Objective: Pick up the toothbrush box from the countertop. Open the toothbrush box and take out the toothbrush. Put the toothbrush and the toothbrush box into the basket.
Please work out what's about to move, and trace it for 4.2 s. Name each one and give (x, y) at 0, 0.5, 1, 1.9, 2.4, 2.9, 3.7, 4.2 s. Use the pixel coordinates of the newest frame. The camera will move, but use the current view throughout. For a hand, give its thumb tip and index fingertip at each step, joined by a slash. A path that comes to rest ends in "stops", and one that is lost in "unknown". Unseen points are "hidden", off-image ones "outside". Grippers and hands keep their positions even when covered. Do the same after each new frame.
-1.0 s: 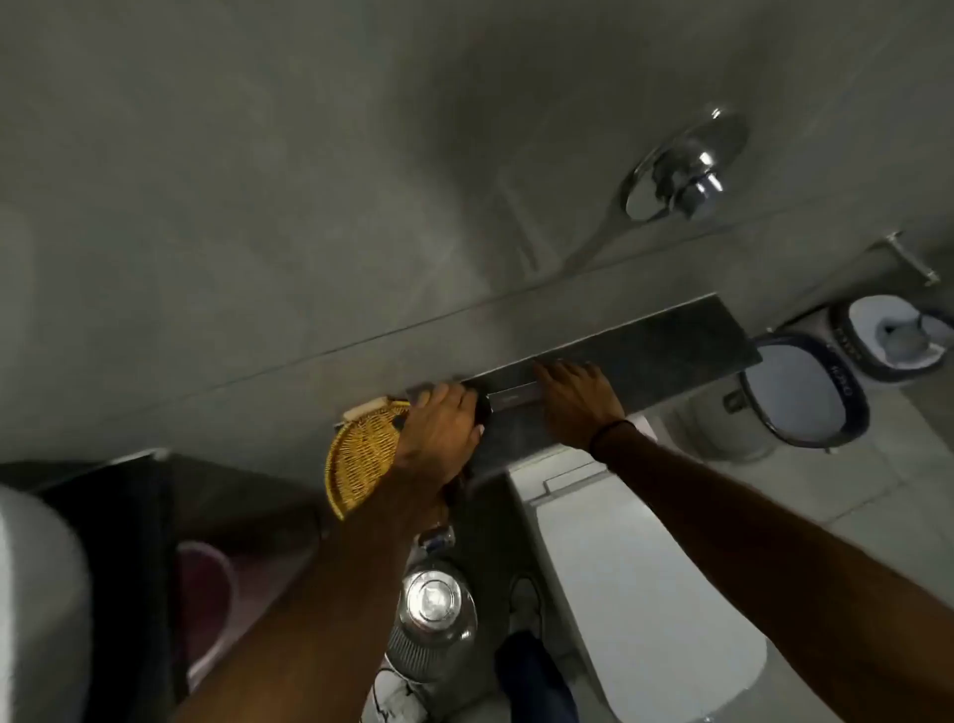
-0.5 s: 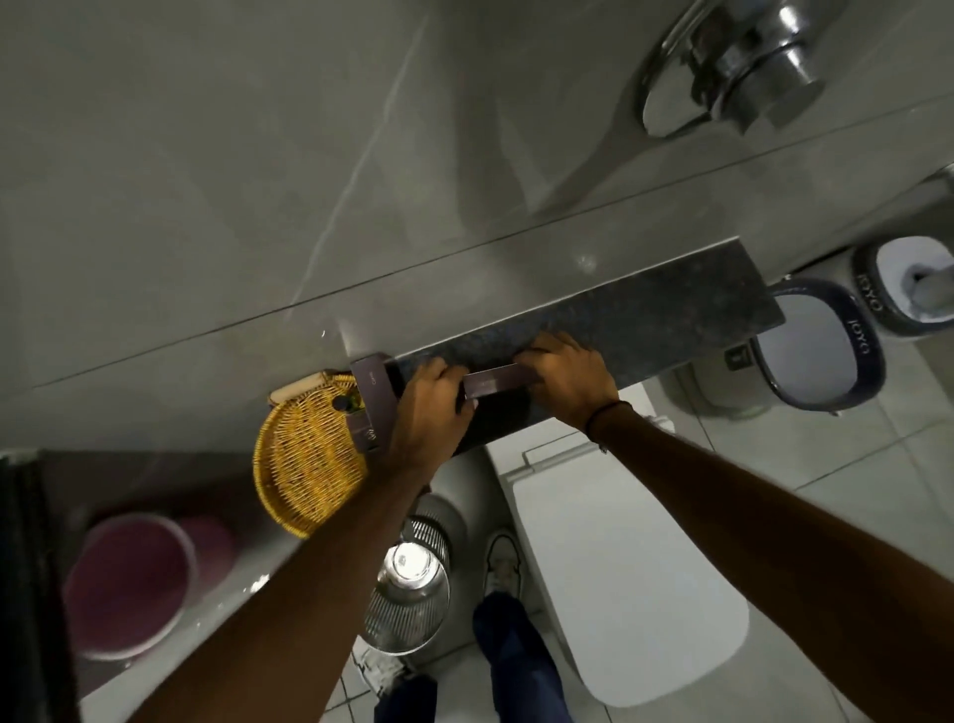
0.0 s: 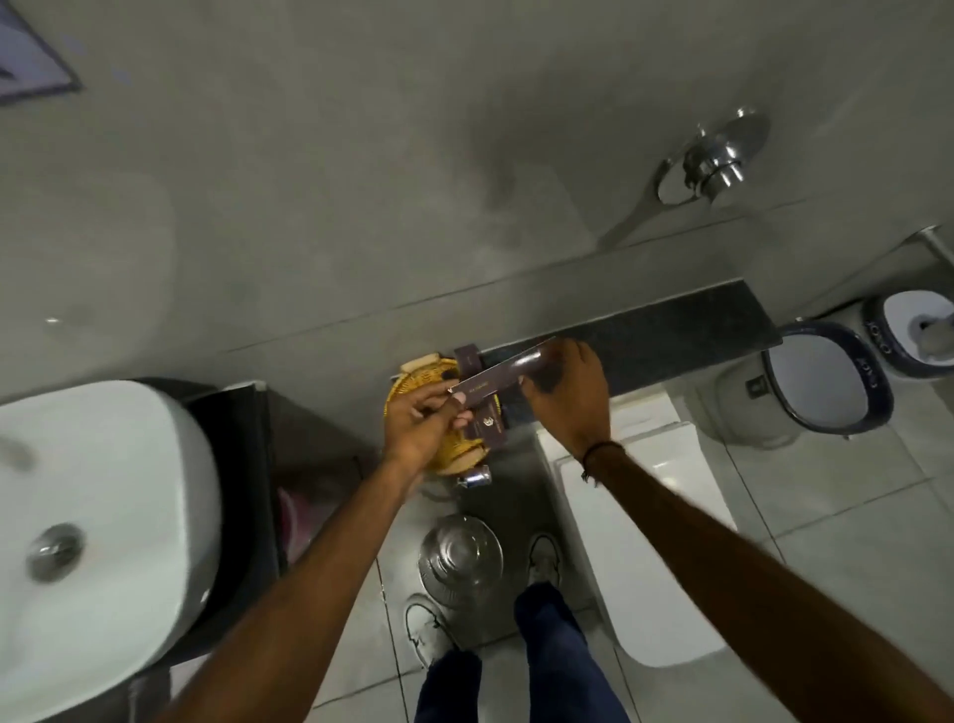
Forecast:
long brown toothbrush box: (504, 374) (447, 330) (440, 255) (489, 370) (484, 513) (459, 567) stops
white toothbrush: hidden hidden hidden (333, 419) (373, 453) (381, 467) (434, 416) (427, 409)
small blue and white toothpaste tube: hidden hidden hidden (281, 440) (320, 463) (349, 460) (395, 420) (413, 413)
left hand: (461, 399)/(457, 385) (329, 440)/(340, 417) (286, 401)/(319, 388) (243, 420)/(279, 461) (287, 431)/(309, 473) (333, 423)/(335, 469) (400, 416)/(394, 423) (414, 404)/(397, 417)
right hand: (521, 385)/(539, 358) (377, 392)/(391, 392) (310, 358)/(339, 353) (423, 429)/(449, 414) (437, 565)/(462, 553) (396, 488)/(407, 452) (437, 427)/(445, 418) (436, 419)/(443, 420)

